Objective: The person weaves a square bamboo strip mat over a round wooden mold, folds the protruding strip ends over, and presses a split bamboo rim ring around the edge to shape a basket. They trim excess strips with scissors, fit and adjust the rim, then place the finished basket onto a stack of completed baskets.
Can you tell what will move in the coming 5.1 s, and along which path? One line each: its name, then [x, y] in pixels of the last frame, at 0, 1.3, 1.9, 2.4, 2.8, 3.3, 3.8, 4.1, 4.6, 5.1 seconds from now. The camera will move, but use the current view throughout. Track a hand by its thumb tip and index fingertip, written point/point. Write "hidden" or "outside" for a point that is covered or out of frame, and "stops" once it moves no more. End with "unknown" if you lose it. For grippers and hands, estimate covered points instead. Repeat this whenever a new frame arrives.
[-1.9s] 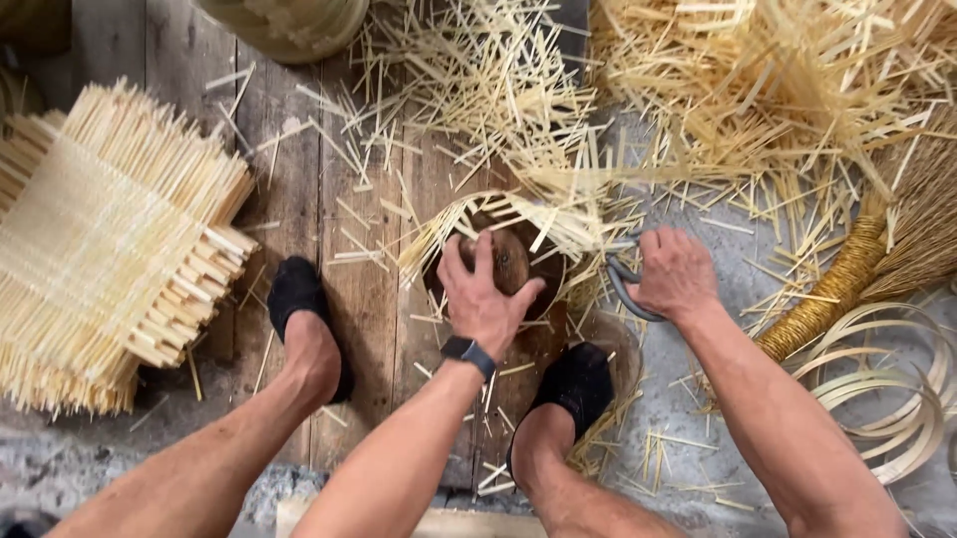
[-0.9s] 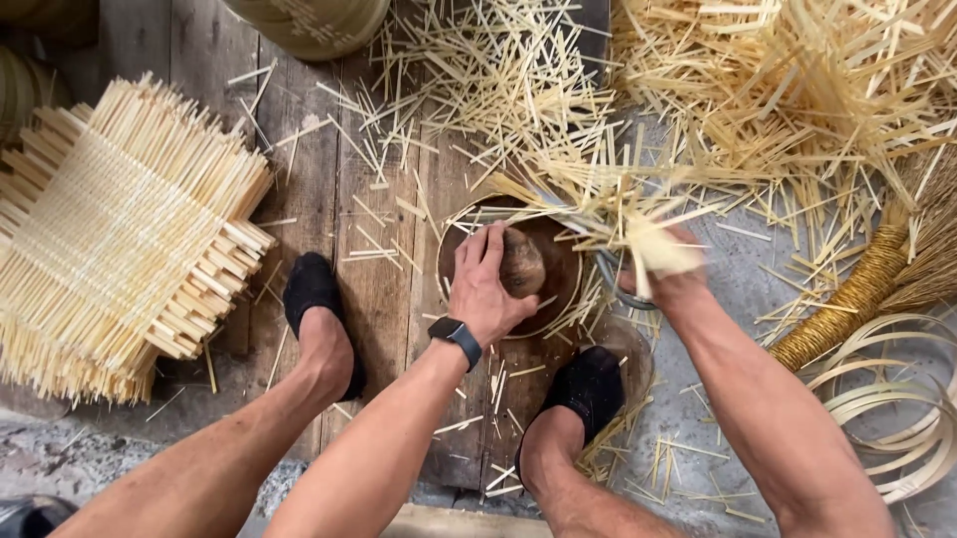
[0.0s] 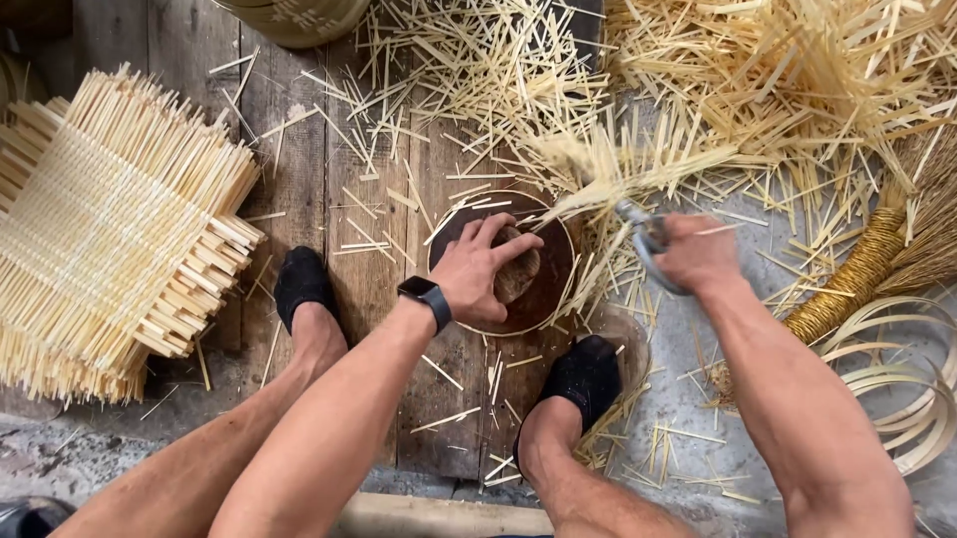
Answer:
large metal scissors: [640, 227] [721, 215] stops
round dark wooden mold: [502, 263] [517, 282] [524, 244] [542, 260] [654, 294] [653, 302] [643, 295] [632, 297] [530, 267] [509, 258]
shallow round bamboo basket: [502, 263] [517, 282] [525, 250] [528, 240] [477, 254] [477, 196] outside outside outside outside
woven bamboo strip mat: [99, 227] [99, 227] [99, 227] [99, 227] [99, 227] [99, 227] [99, 227] [99, 227] [99, 227] [86, 243]
left hand: [498, 318]/[538, 247] [462, 254]/[449, 250] [478, 301]/[480, 290] [481, 284]/[485, 254] [414, 208]/[420, 243] [479, 275]/[493, 249] outside outside [464, 235]/[467, 235] [194, 268]/[210, 234]
right hand: [652, 250]/[667, 253] [577, 304]/[578, 300] [569, 299]/[564, 305] [533, 292]/[578, 246] [694, 306]/[663, 271] [692, 320]/[663, 292] [680, 307]/[657, 279] [665, 309]/[649, 276] [589, 255]/[543, 239] [579, 295]/[569, 303]

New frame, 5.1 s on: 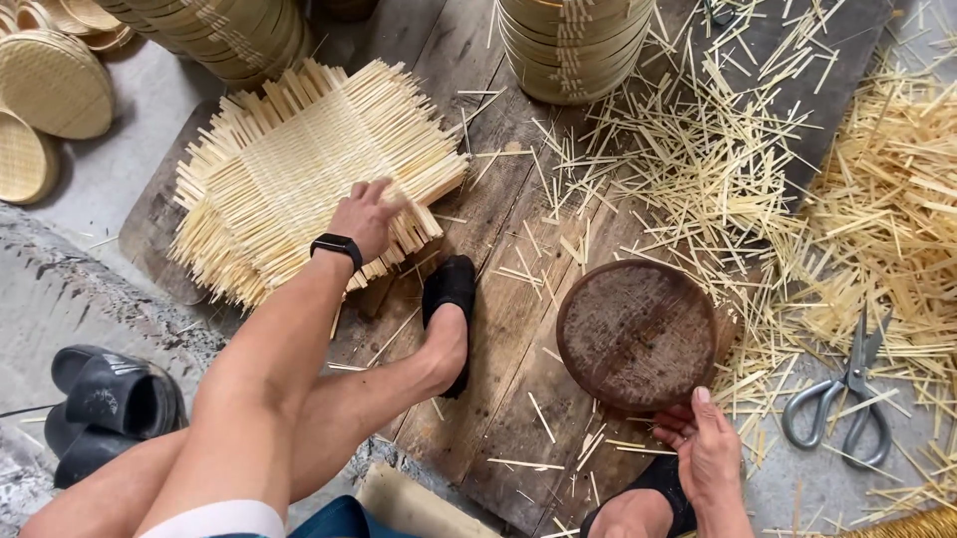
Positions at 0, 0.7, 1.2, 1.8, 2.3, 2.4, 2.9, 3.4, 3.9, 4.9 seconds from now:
woven bamboo strip mat: [314, 167] [336, 141] [647, 321] [663, 331] [663, 326] [665, 323] [663, 319] [664, 340] stops
split bamboo rim ring: hidden hidden hidden hidden hidden outside outside outside outside [732, 443]
left hand: [386, 222]/[410, 202] [353, 139]/[355, 140] [627, 449]/[658, 439] [607, 352]/[589, 293] [624, 354]/[611, 303] [625, 357]/[612, 305] [625, 357]/[612, 306] [766, 254]/[785, 282] [717, 339]/[734, 366] [675, 288]/[665, 316]
right hand: [702, 397]/[682, 400] [694, 411]/[678, 404] [748, 400]/[724, 377] [773, 414]/[785, 392] [792, 441]/[823, 435] [921, 536]/outside outside outside [822, 378]/[854, 362] [903, 408]/[879, 457]

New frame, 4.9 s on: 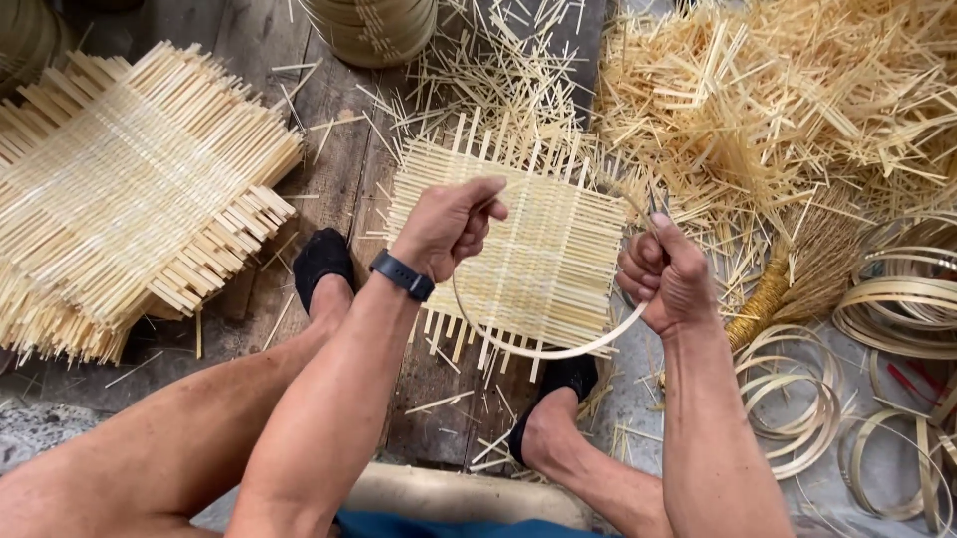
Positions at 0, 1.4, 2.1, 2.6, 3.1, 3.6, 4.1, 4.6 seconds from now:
large metal scissors: [656, 214] [656, 214] [656, 214] [656, 214] [656, 214] [656, 214] [656, 214] [645, 266]
round dark wooden mold: hidden hidden hidden hidden hidden hidden [516, 253] [528, 229]
woven bamboo strip mat: [511, 247] [511, 247] [511, 247] [519, 222] [493, 244] [498, 224] [535, 246] [547, 216]
split bamboo rim ring: [553, 262] [500, 248] [489, 249] [505, 210] [498, 216] [502, 216] [547, 250] [576, 198]
left hand: [494, 183]/[493, 209] [433, 238]/[427, 233] [428, 235]/[422, 227] [507, 185]/[511, 182] [504, 173]/[501, 186] [503, 176]/[490, 176] [491, 301]/[523, 287] [535, 283]/[557, 213]
right hand: [658, 223]/[655, 263] [563, 257]/[569, 252] [553, 255]/[564, 248] [452, 295]/[461, 240] [522, 183]/[516, 184] [682, 194]/[696, 227] [633, 285]/[625, 292] [630, 304]/[644, 301]

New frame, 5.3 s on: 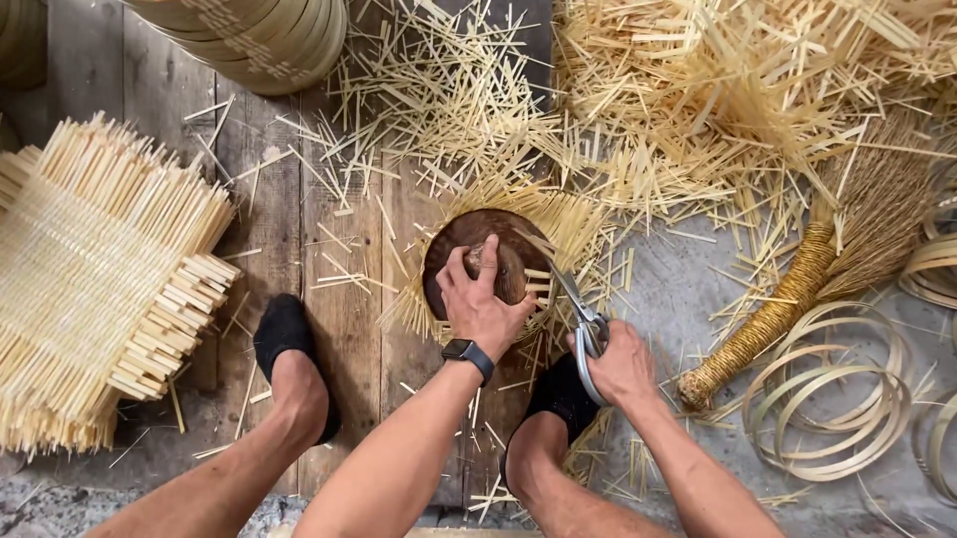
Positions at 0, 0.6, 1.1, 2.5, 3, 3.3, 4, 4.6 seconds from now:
large metal scissors: [583, 317] [593, 304] [589, 276] [583, 261] [576, 263] [580, 264] [564, 266] [599, 291]
round dark wooden mold: [490, 272] [491, 274] [491, 277] [486, 285] [486, 292] [484, 287] stops
woven bamboo strip mat: [496, 263] [495, 267] [494, 270] [484, 282] [484, 286] [484, 282] [478, 286] [477, 290]
split bamboo rim ring: [490, 273] [491, 276] [491, 279] [486, 286] [484, 292] stops
left hand: [530, 299]/[494, 235] [537, 302]/[494, 243] [523, 323]/[510, 247] [482, 327]/[506, 238] [481, 331]/[514, 264] [510, 335]/[515, 258] [511, 311]/[448, 242] [499, 336]/[495, 253]
right hand: [568, 340]/[604, 335] [587, 330]/[608, 314] [592, 305]/[628, 285] [617, 274]/[626, 266] [587, 276]/[622, 267] [607, 283]/[622, 275] [571, 288]/[603, 253] [612, 269]/[622, 273]

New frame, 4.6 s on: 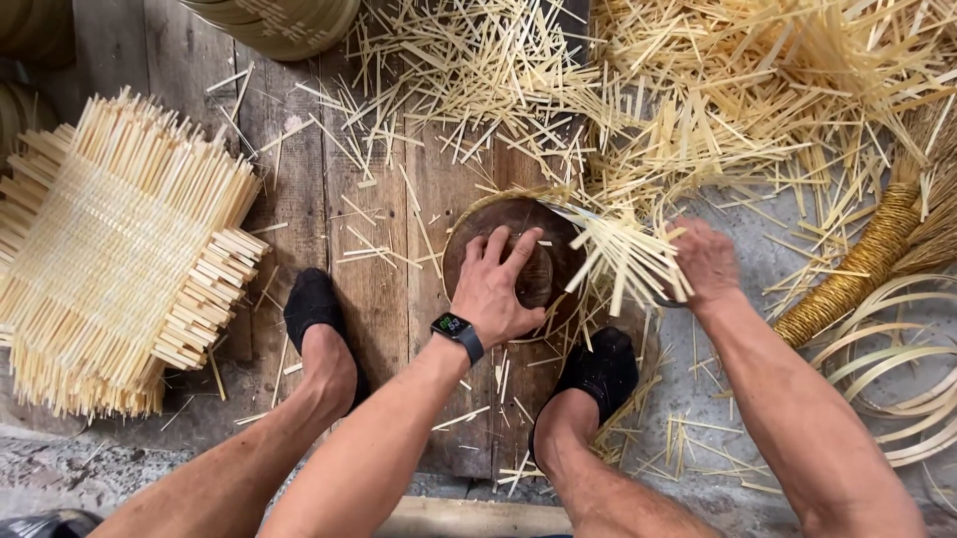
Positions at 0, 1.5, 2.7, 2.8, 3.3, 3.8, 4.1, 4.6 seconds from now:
large metal scissors: [646, 266] [743, 211] [720, 256] [693, 281] [633, 254] [649, 230] [704, 217] [704, 217]
round dark wooden mold: [516, 266] [528, 289] [527, 271] [525, 274] [524, 275] [521, 272] [515, 283] [518, 283]
woven bamboo strip mat: [516, 266] [529, 286] [527, 271] [525, 274] [524, 275] [521, 272] [515, 281] [518, 281]
split bamboo rim ring: [516, 266] [529, 286] [527, 271] [525, 274] [524, 275] [521, 272] [515, 281] [518, 281]
left hand: [538, 314]/[536, 227] [549, 244]/[545, 212] [542, 313]/[543, 235] [544, 318]/[542, 239] [532, 324]/[548, 250] [541, 329]/[552, 237] [537, 201]/[526, 207] [551, 210]/[532, 206]
right hand: [663, 243]/[673, 247] [576, 260]/[596, 262] [701, 314]/[706, 299] [684, 329]/[700, 308] [650, 274]/[681, 274] [669, 263]/[680, 263] [634, 272]/[657, 250] [584, 262]/[590, 260]

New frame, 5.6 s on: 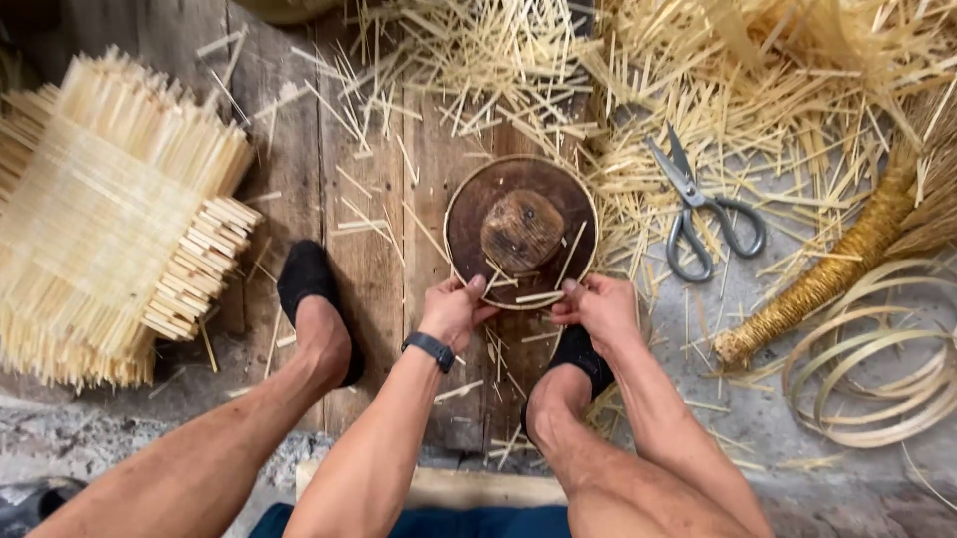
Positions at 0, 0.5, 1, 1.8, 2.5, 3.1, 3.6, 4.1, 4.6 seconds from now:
round dark wooden mold: [520, 232] [565, 242] [652, 269] [675, 276] [674, 284] [522, 241] [514, 228] [514, 228] hidden
woven bamboo strip mat: [520, 232] [551, 216] [462, 204] outside outside outside outside hidden hidden
split bamboo rim ring: [520, 232] [551, 215] [462, 204] outside outside hidden hidden hidden hidden
woven bamboo strip mat: [97, 217] [97, 217] [97, 217] [97, 217] [97, 217] [97, 217] [103, 222] [96, 220] [486, 228]
left hand: [481, 274]/[488, 274] [515, 265]/[501, 227] [376, 207]/[407, 207] [302, 38]/[321, 27] outside [421, 208]/[440, 205] [188, 258]/[217, 233] [130, 214]/[134, 211] [507, 341]/[522, 318]
right hand: [566, 282]/[562, 287] [556, 275]/[605, 230] [682, 318]/[664, 262] [703, 309]/[718, 258] [697, 299]/[717, 257] [574, 233]/[551, 224] [598, 273]/[589, 268] [598, 281]/[589, 277] [644, 253]/[625, 245]

